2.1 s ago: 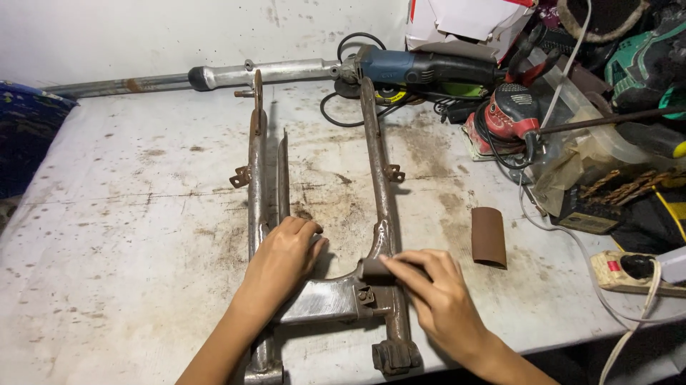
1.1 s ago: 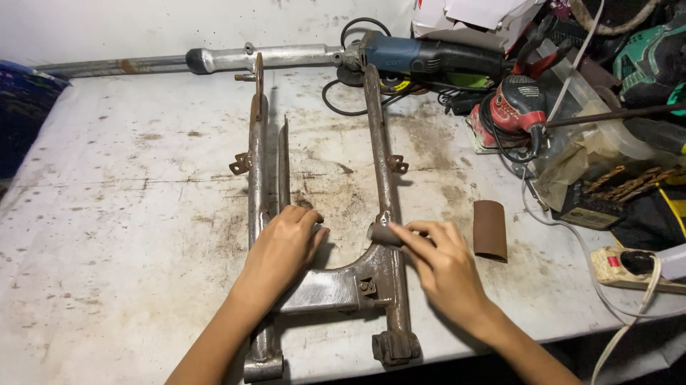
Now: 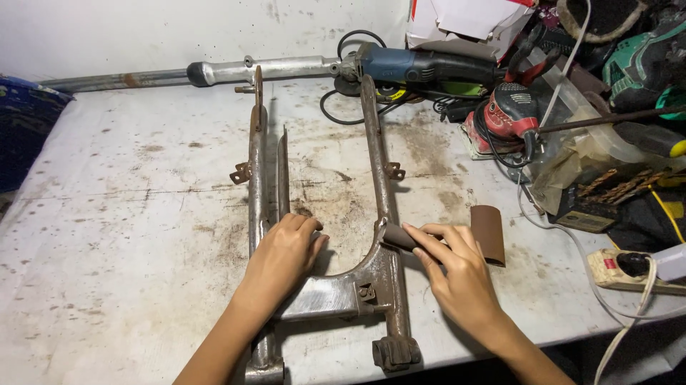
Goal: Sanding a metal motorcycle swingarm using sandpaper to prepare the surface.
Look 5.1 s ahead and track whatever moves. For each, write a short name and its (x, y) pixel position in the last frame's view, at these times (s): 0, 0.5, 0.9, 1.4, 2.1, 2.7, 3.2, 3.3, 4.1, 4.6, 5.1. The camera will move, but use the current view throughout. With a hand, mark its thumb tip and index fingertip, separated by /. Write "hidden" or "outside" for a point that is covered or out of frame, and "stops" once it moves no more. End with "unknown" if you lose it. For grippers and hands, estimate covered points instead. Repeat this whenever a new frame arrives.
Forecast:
rolled dark brown sandpaper: (401, 238) (391, 251) (398, 246) (403, 254) (402, 281) (397, 267) (393, 283) (395, 272) (409, 262) (406, 276) (413, 283)
right hand: (419, 255)/(409, 225) (407, 262)/(384, 241) (377, 276)/(389, 236) (393, 291)/(406, 220) (396, 333)/(392, 273) (385, 315)/(389, 261) (376, 334)/(384, 274) (379, 321)/(386, 264) (396, 308)/(399, 253) (391, 321)/(401, 266) (396, 329)/(413, 270)

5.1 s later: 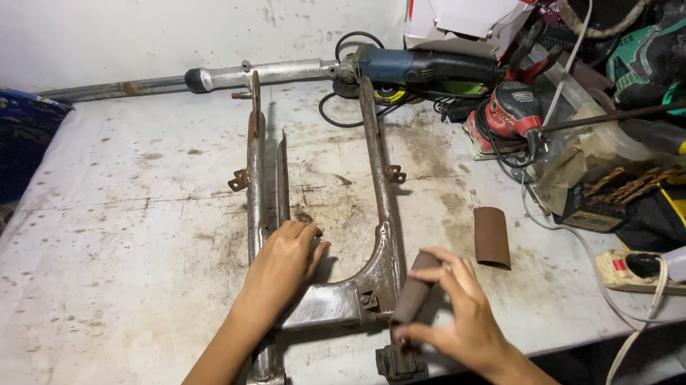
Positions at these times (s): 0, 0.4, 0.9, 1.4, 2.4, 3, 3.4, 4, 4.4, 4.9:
rolled dark brown sandpaper: (416, 289) (406, 298) (417, 274) (406, 289) (415, 269) (415, 274) (419, 266) (403, 277) (412, 266) (391, 312)
right hand: (399, 337)/(415, 275) (389, 344)/(400, 284) (399, 313)/(420, 262) (391, 338)/(407, 277) (401, 299)/(419, 256) (403, 303)/(423, 260) (402, 301)/(422, 253) (391, 325)/(406, 265) (399, 297)/(416, 253) (379, 365)/(390, 295)

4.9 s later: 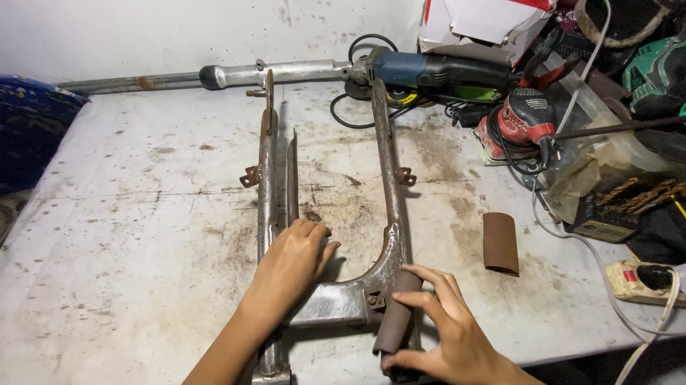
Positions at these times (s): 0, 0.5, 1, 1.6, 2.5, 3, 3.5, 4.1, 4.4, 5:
rolled dark brown sandpaper: (398, 313) (415, 270) (398, 310) (424, 269) (419, 302) (440, 285) (432, 295) (426, 297) (425, 299) (420, 311)
right hand: (384, 366)/(397, 297) (401, 304)/(418, 256) (382, 363)/(397, 294) (406, 309)/(429, 255) (406, 339)/(418, 289) (419, 325)/(433, 281) (408, 336)/(416, 287) (405, 332)/(422, 277) (402, 335)/(415, 284) (394, 350)/(408, 301)

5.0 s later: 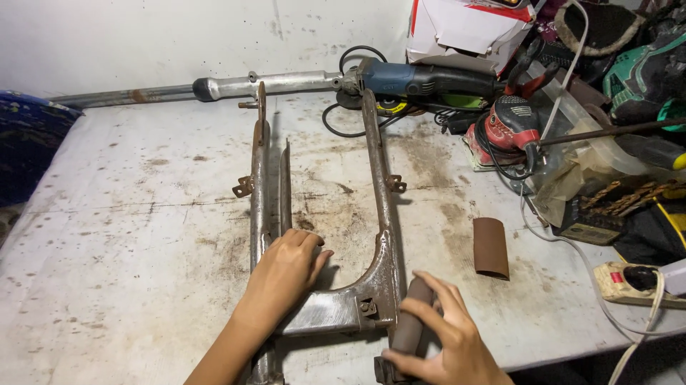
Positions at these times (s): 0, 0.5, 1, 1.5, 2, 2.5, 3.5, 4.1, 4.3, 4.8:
rolled dark brown sandpaper: (412, 318) (414, 306) (420, 315) (411, 314) (411, 312) (412, 313) (406, 325) (410, 321) (420, 289) (400, 333)
right hand: (387, 357)/(400, 308) (391, 337)/(408, 284) (404, 346)/(426, 297) (394, 350)/(412, 297) (393, 346)/(419, 299) (405, 348)/(417, 297) (384, 370)/(393, 306) (391, 370)/(404, 311) (403, 319)/(418, 281) (381, 376)/(392, 321)

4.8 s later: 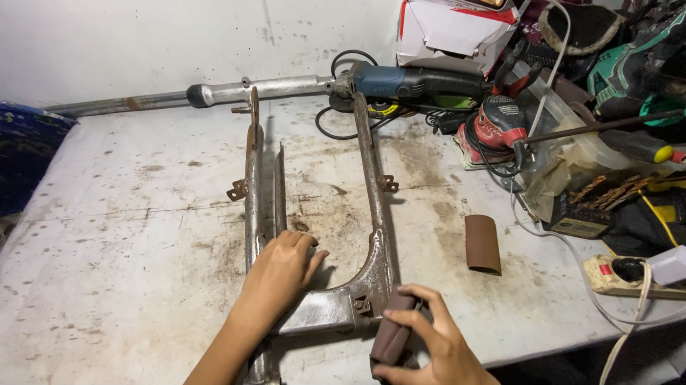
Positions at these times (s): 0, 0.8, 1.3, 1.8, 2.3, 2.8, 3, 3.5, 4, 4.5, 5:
rolled dark brown sandpaper: (394, 329) (409, 304) (398, 313) (408, 305) (399, 312) (409, 304) (405, 297) (402, 311) (397, 306) (399, 307) (399, 288)
right hand: (377, 372)/(387, 318) (391, 347)/(404, 296) (382, 356)/(391, 302) (389, 342)/(402, 295) (380, 357)/(392, 303) (387, 342)/(406, 293) (387, 334)/(404, 286) (382, 355)/(395, 299) (379, 346)/(393, 295) (380, 353)/(397, 295) (381, 321)/(401, 275)

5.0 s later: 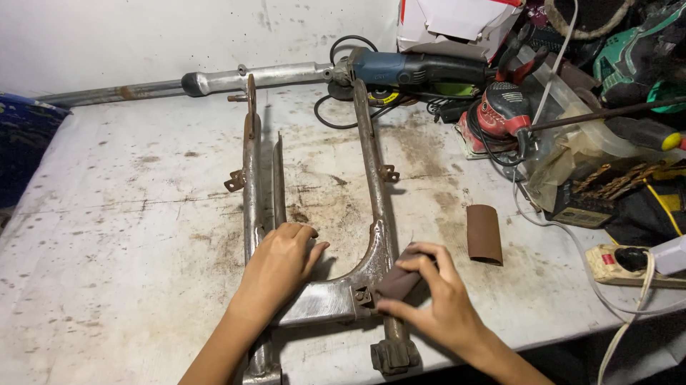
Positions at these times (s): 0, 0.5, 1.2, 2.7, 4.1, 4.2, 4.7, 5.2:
rolled dark brown sandpaper: (400, 278) (396, 304) (396, 299) (393, 297) (380, 258) (383, 249) (378, 250) (387, 236)
left hand: (324, 244)/(312, 240) (323, 244)/(310, 239) (323, 245)/(312, 239) (324, 244)/(310, 242) (323, 243)/(312, 239) (325, 243)/(313, 239) (360, 297)/(359, 202) (387, 288)/(387, 197)
right hand: (381, 311)/(402, 265) (374, 350)/(396, 295) (377, 345)/(396, 289) (377, 339)/(394, 288) (363, 285)/(379, 248) (368, 277)/(384, 238) (365, 286)/(371, 233) (388, 277)/(403, 179)

